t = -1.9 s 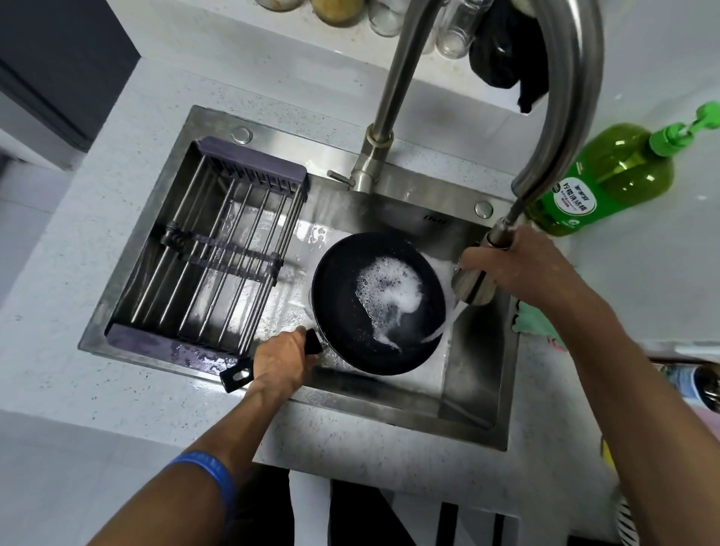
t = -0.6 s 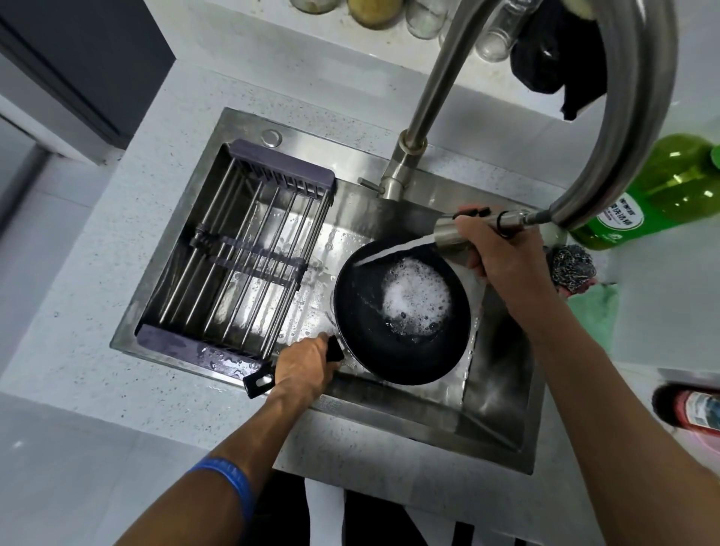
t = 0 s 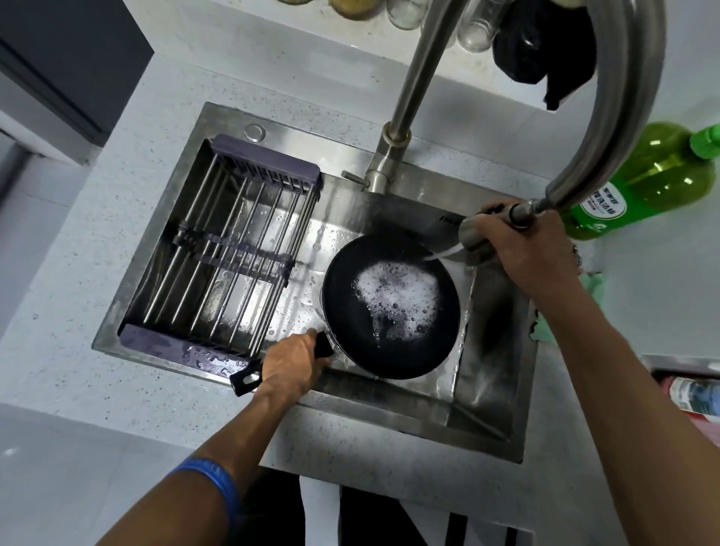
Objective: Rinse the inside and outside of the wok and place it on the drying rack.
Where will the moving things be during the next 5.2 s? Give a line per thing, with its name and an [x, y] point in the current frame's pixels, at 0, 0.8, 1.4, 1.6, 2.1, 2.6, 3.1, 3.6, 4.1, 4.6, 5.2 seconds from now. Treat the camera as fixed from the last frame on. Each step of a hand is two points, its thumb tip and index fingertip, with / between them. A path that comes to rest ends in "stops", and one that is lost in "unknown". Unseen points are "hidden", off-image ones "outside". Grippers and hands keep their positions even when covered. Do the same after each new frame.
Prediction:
black wok with handle: [390, 306] [390, 302] [396, 293] [381, 290] [392, 299] [416, 309] [411, 321] [416, 317] [417, 301] [411, 298] [391, 307]
steel pull-out faucet spray head: [486, 231] [494, 270] [465, 262] [451, 250] [503, 231] stops
left hand: [333, 351]/[312, 334] [323, 344]/[312, 330] [345, 330]/[318, 352] [317, 359]/[310, 346] [319, 373]/[326, 360] [366, 387]/[345, 385] [370, 410]/[353, 401] [372, 408]/[357, 410] [380, 393]/[364, 387] [380, 398]/[361, 394] [362, 407]/[341, 405]
right hand: [469, 217]/[469, 224] [475, 253]/[478, 269] [462, 241]/[457, 259] [448, 231]/[444, 252] [499, 195]/[503, 223] [402, 289]/[415, 265] [410, 243]/[415, 244] [390, 279]/[398, 254] [413, 294]/[430, 272] [433, 303]/[451, 284] [448, 301]/[434, 303]

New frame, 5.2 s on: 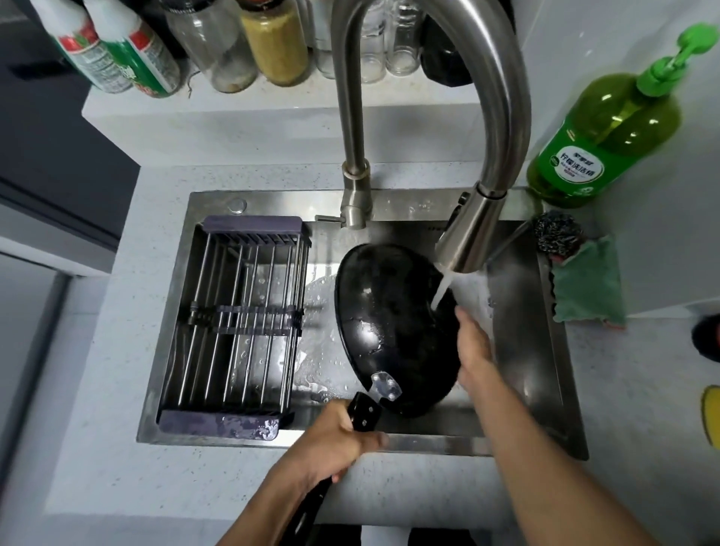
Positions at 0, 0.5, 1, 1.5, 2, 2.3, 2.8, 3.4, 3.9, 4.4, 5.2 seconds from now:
black wok with handle: [398, 329] [415, 331] [428, 329] [436, 346] [431, 340] [422, 321] [422, 331] [404, 327] [405, 332] [436, 331] [424, 316]
steel pull-out faucet spray head: [470, 231] [470, 231] [470, 231] [470, 231] [470, 231] [470, 231] [470, 231] [470, 231] [470, 231] [444, 233] [464, 249]
left hand: [392, 437]/[370, 440] [331, 405]/[340, 391] [365, 413]/[355, 400] [364, 421]/[344, 401] [345, 418]/[341, 393] [354, 403]/[341, 384] [345, 406]/[334, 384] [337, 406]/[327, 393] [334, 412]/[327, 391] [374, 416]/[365, 401] [363, 402]/[351, 389]
right hand: [455, 306]/[444, 311] [474, 326]/[467, 329] [499, 370]/[511, 350] [388, 338]/[398, 301] [404, 290]/[435, 265] [368, 375]/[354, 344] [412, 294]/[433, 263] [428, 397]/[422, 370] [441, 386]/[439, 385] [426, 212]/[449, 239] [442, 231]/[480, 254]

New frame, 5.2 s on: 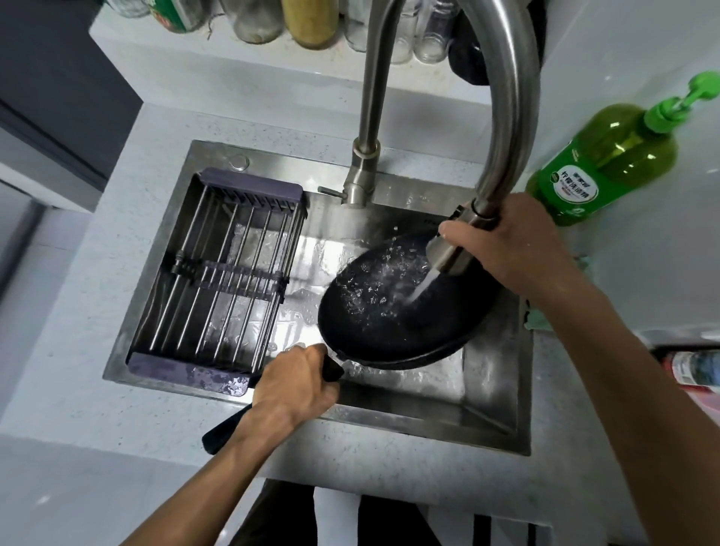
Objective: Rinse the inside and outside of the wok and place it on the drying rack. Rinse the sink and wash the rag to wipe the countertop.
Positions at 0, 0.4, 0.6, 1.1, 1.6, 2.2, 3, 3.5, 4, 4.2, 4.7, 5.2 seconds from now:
black wok with handle: [407, 302] [378, 335] [324, 320] [154, 274] [162, 263] [170, 266] stops
steel pull-out faucet spray head: [458, 242] [476, 228] [472, 229] [440, 244] [413, 253] [388, 245] [329, 211] [436, 226] [490, 226] [495, 230] [496, 262] [488, 286]
left hand: [336, 374]/[325, 360] [276, 439]/[273, 429] [248, 450]/[223, 468] [141, 436]/[114, 457] [154, 371]/[138, 384] [162, 356]/[133, 373] [248, 390]/[275, 369] [272, 416]/[282, 365] [271, 439]/[237, 354] [261, 434]/[234, 355] [275, 446]/[235, 355] [275, 446]/[236, 356]
right hand: [441, 221]/[472, 249] [459, 208]/[481, 232] [456, 208]/[471, 227] [418, 231]/[432, 255] [389, 237]/[396, 255] [365, 236]/[364, 235] [306, 208]/[299, 185] [420, 225]/[417, 218] [471, 231]/[484, 243] [481, 233]/[500, 246] [472, 259]/[492, 264] [462, 289]/[472, 292]

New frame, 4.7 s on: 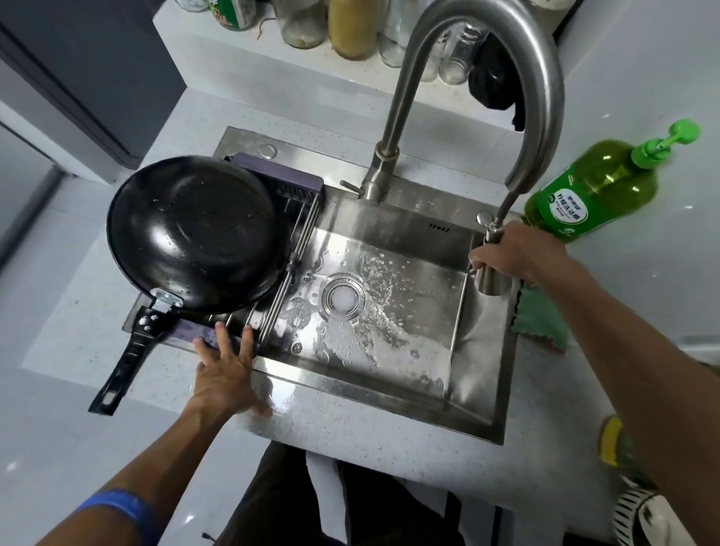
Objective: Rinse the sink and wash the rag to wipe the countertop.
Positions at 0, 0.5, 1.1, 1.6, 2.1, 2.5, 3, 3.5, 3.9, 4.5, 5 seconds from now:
steel pull-out faucet spray head: [491, 265] [481, 284] [407, 288] [378, 255] [387, 258] [387, 264] [370, 234] [437, 224] [490, 242] [451, 283] [369, 272]
right hand: [470, 258]/[487, 264] [458, 282]/[467, 286] [393, 280]/[400, 298] [373, 251]/[371, 254] [378, 251]/[377, 256] [377, 256]/[380, 267] [362, 232]/[362, 218] [424, 226]/[426, 230] [475, 244]/[482, 255] [426, 280]/[443, 290] [351, 270]/[358, 287]

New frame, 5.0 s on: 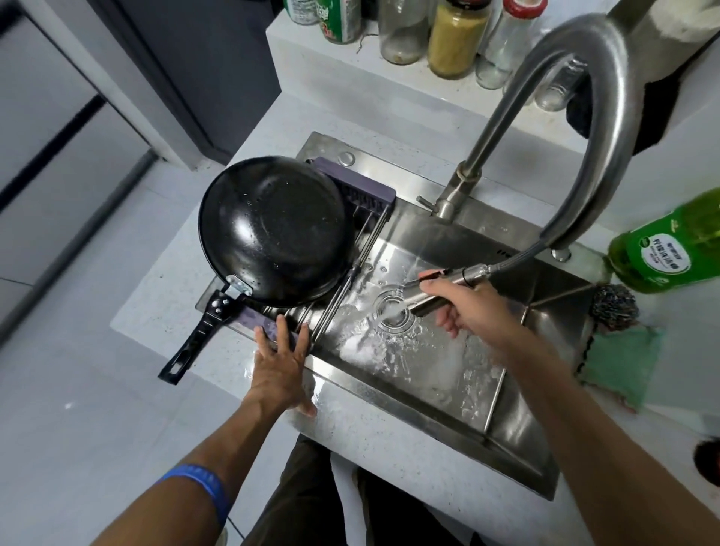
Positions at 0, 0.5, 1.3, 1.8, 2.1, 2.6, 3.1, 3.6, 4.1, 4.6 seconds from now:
steel pull-out faucet spray head: [439, 292] [394, 262] [429, 227] [515, 254] [547, 273] [534, 302] [470, 284] [465, 274] stops
right hand: [420, 287]/[425, 305] [386, 259]/[385, 270] [417, 224]/[421, 210] [503, 255]/[505, 256] [535, 267]/[543, 273] [505, 296]/[532, 300] [451, 281]/[456, 295] [447, 270]/[451, 278] stops

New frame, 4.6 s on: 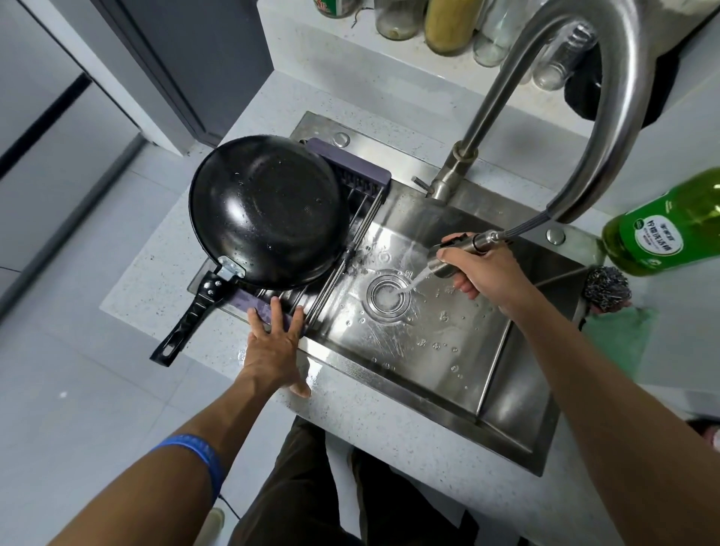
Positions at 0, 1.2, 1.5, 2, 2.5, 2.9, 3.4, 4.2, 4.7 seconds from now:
steel pull-out faucet spray head: [457, 254] [518, 242] [512, 272] [442, 289] [381, 262] [392, 246] [398, 200] [453, 228] [497, 257]
right hand: [442, 250]/[443, 261] [506, 242]/[523, 248] [490, 270]/[514, 263] [419, 287]/[432, 298] [369, 263]/[369, 279] [382, 247]/[379, 248] [383, 203]/[388, 183] [441, 231]/[446, 233] [481, 257]/[503, 263]

